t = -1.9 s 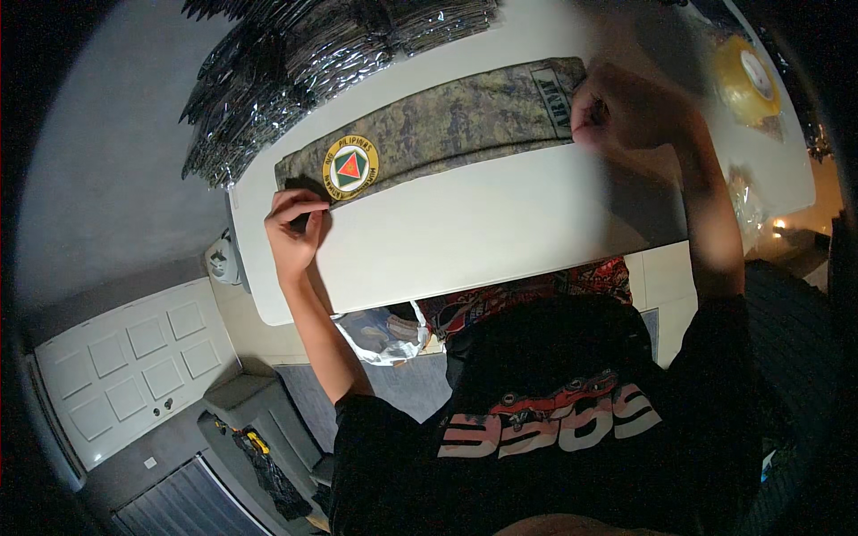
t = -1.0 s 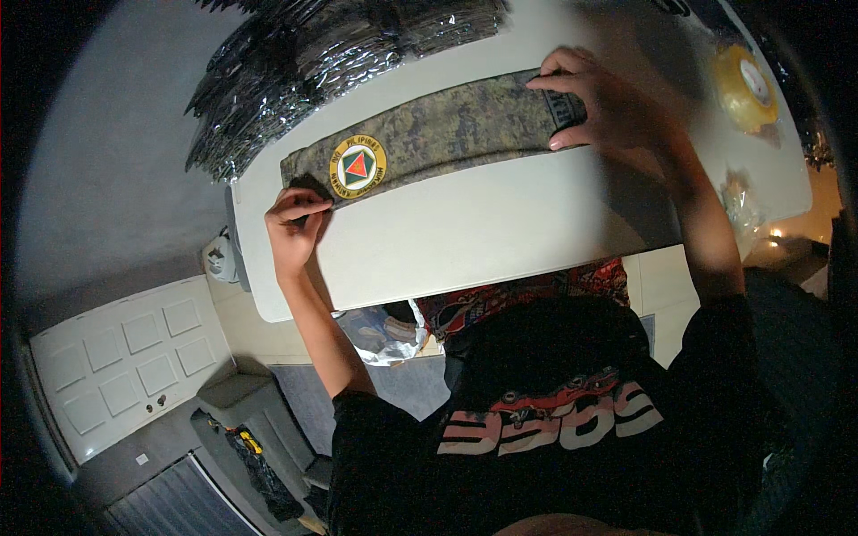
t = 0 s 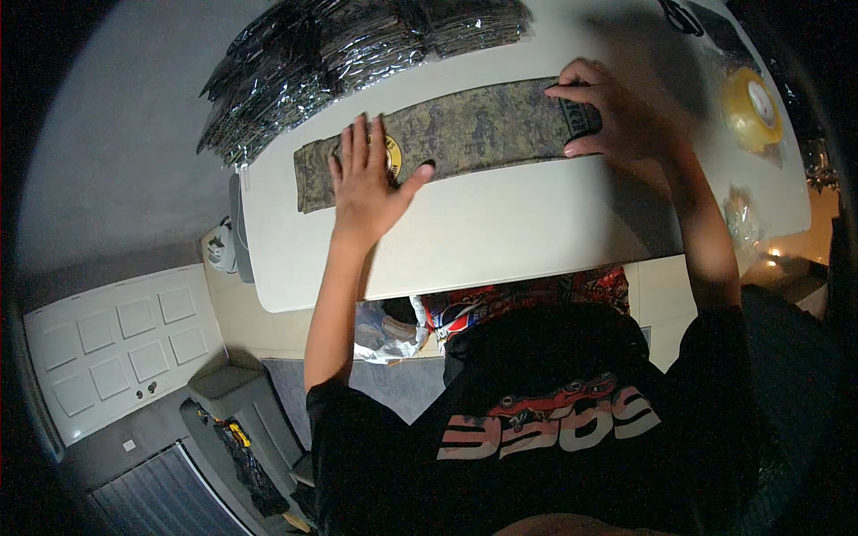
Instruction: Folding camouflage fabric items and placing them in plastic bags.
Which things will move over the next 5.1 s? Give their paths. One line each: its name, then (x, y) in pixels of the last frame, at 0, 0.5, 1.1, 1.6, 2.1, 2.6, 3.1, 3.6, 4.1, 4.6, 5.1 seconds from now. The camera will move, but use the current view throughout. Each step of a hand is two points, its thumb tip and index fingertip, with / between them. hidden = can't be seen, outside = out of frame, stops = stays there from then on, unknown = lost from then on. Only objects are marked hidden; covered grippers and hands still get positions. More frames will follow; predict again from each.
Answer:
camouflage fabric sleeve with army patches: (453, 133) (452, 133) (457, 130) (444, 111) (436, 121) (446, 152) (456, 151) (459, 151) (458, 151) (446, 131) (423, 129)
left hand: (432, 172)/(372, 119) (374, 178)/(313, 144) (299, 159)/(298, 153) (282, 157)/(280, 150) (283, 205)/(290, 200) (300, 186)/(299, 173) (311, 173)/(308, 170) (308, 177)/(301, 178) (307, 186)/(295, 190) (272, 196)/(269, 187) (246, 231)/(241, 221)
right hand: (574, 153)/(552, 93) (574, 153)/(553, 88) (599, 74)/(596, 62) (601, 73)/(596, 62) (638, 82)/(630, 68) (585, 89)/(578, 78) (596, 82)/(598, 79) (604, 84)/(610, 82) (609, 95)/(601, 79) (612, 78)/(605, 67) (627, 46)/(621, 32)

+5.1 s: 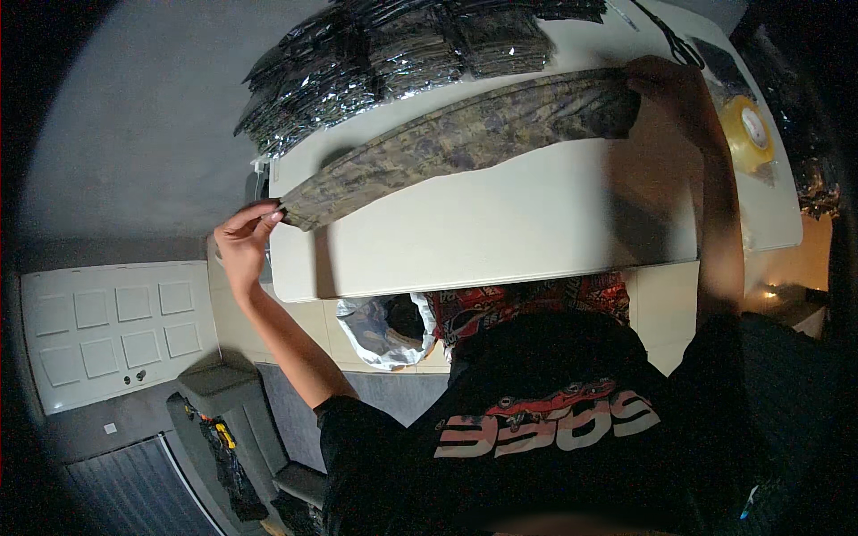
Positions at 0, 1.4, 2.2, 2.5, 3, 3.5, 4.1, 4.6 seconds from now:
camouflage fabric sleeve with army patches: (459, 135) (478, 179) (472, 172) (468, 173) (469, 173) (488, 171) (490, 169) (548, 155)
left hand: (275, 214)/(271, 203) (331, 185)/(327, 172) (455, 194)/(414, 147) (425, 201)/(382, 153) (359, 196)/(326, 182) (332, 211)/(322, 219) (321, 199)/(312, 192) (512, 133)/(508, 96)
right hand: (634, 77)/(630, 66) (605, 121)/(604, 115) (517, 187)/(515, 129) (548, 186)/(548, 120) (568, 171)/(561, 113) (618, 175)/(604, 129) (625, 176)/(598, 122) (606, 132)/(602, 109)

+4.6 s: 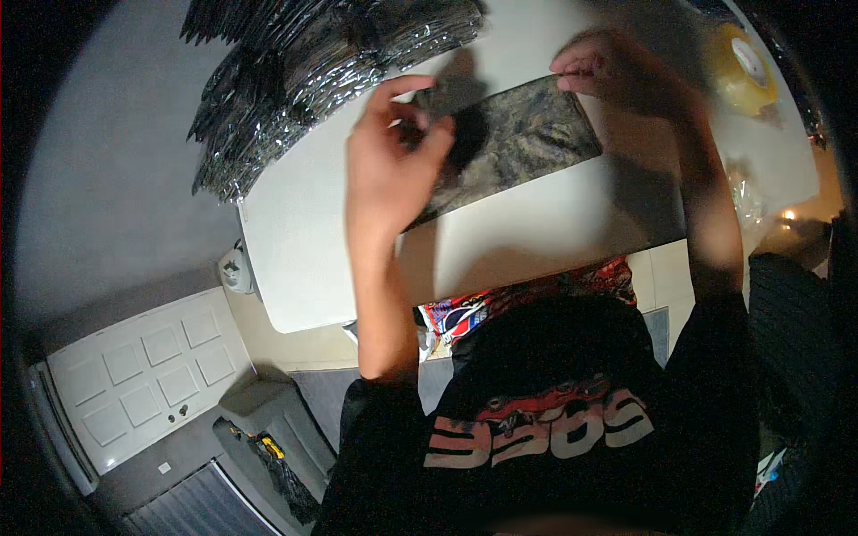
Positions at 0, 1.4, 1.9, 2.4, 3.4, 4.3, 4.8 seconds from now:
left hand: (442, 130)/(427, 88) (454, 192)/(448, 178) (479, 177)/(437, 126) (478, 180)/(427, 123) (403, 188)/(396, 191) (515, 131)/(503, 108) (525, 128)/(511, 101)
right hand: (563, 95)/(553, 68) (522, 145)/(511, 111) (511, 175)/(495, 94) (514, 177)/(499, 90) (585, 138)/(541, 84) (560, 142)/(526, 84) (548, 150)/(521, 101)

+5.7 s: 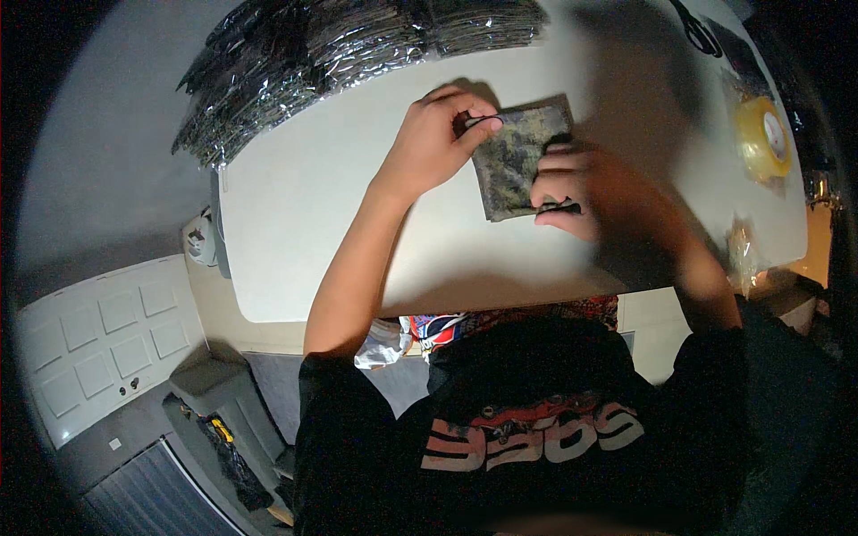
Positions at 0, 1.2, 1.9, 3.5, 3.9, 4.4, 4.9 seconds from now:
camouflage fabric sleeve with army patches: (521, 162) (495, 124) (484, 126) (475, 129) stops
roll of yellowish packing tape: (763, 138) (763, 138) (763, 138) (760, 136) (794, 148) (802, 153) (803, 156)
clear plastic bag: hidden hidden hidden (739, 115) (752, 136) (757, 116) (749, 104)
left hand: (497, 124)/(488, 116) (461, 99)/(455, 76) (440, 92)/(439, 76) (671, 139)/(678, 121) (744, 124)/(744, 98) (744, 95)/(736, 83) (723, 69)/(725, 54)
right hand: (543, 229)/(547, 201) (541, 103)/(537, 74) (529, 103)/(521, 89) (750, 158)/(765, 144) (771, 161)/(792, 162) (783, 163)/(802, 173) (780, 161)/(801, 171)

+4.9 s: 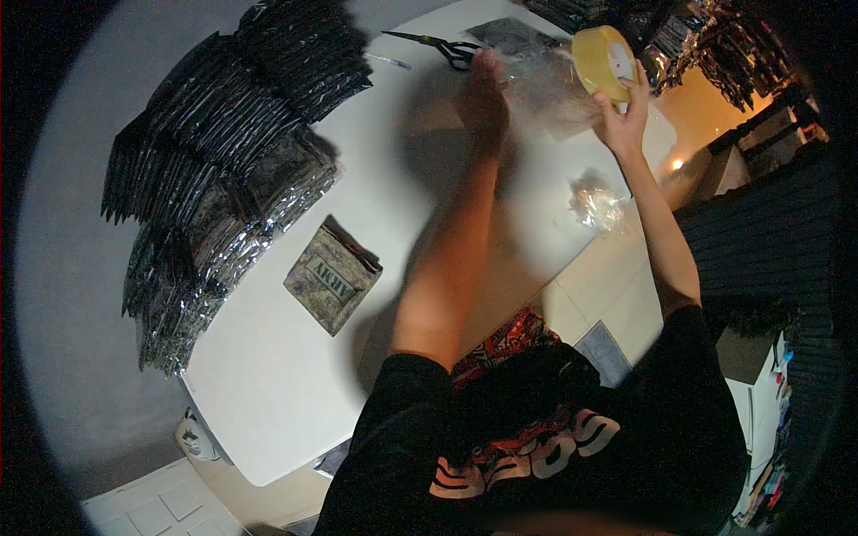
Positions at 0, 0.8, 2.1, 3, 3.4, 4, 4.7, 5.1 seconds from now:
roll of yellowish packing tape: (605, 64) (555, 87) (506, 111) stops
clear plastic bag: (534, 74) (426, 57) (361, 331) (361, 326) (365, 325) (364, 317) (349, 306) (350, 306)
left hand: (491, 69)/(489, 52) (452, 78)/(482, 69) (284, 291)/(310, 270) (360, 320)/(317, 265) (365, 320)/(317, 263) (356, 320)/(309, 261) (333, 308)/(287, 259) (332, 308)/(287, 259)
right hand: (589, 92)/(614, 78) (554, 116)/(566, 79) (351, 298)/(356, 286) (340, 313)/(332, 297) (338, 314)/(345, 296) (326, 263)/(353, 265) (343, 290)/(355, 274) (341, 256)/(346, 249)

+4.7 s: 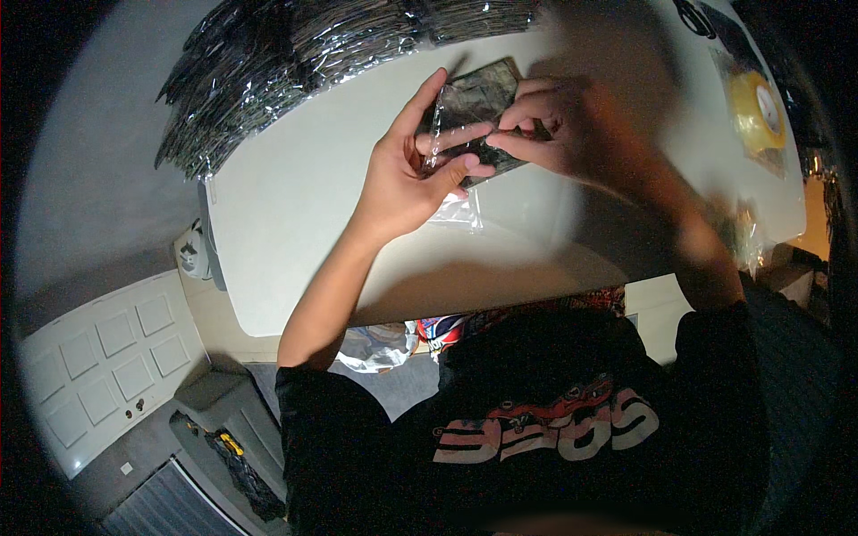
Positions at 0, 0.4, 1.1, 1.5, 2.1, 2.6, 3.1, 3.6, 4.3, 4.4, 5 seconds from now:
camouflage fabric sleeve with army patches: (481, 119) (481, 119) (481, 119) (481, 119) (481, 119) (481, 119) (483, 125) (510, 128) (514, 123) (506, 134) (532, 102)
clear plastic bag: (485, 167) (486, 168) (479, 161) (479, 160) (475, 159) (471, 168) (256, 90) (385, 154) (379, 166) (378, 170) (341, 165)
right hand: (498, 146)/(519, 135) (514, 108)/(523, 103) (524, 126)/(538, 106) (538, 92)/(542, 83) (539, 117)/(544, 108) (560, 98)/(565, 87) (505, 120)/(497, 97) (528, 143)/(500, 113) (523, 111)/(513, 92) (472, 142)/(465, 112) (440, 191)/(438, 144)

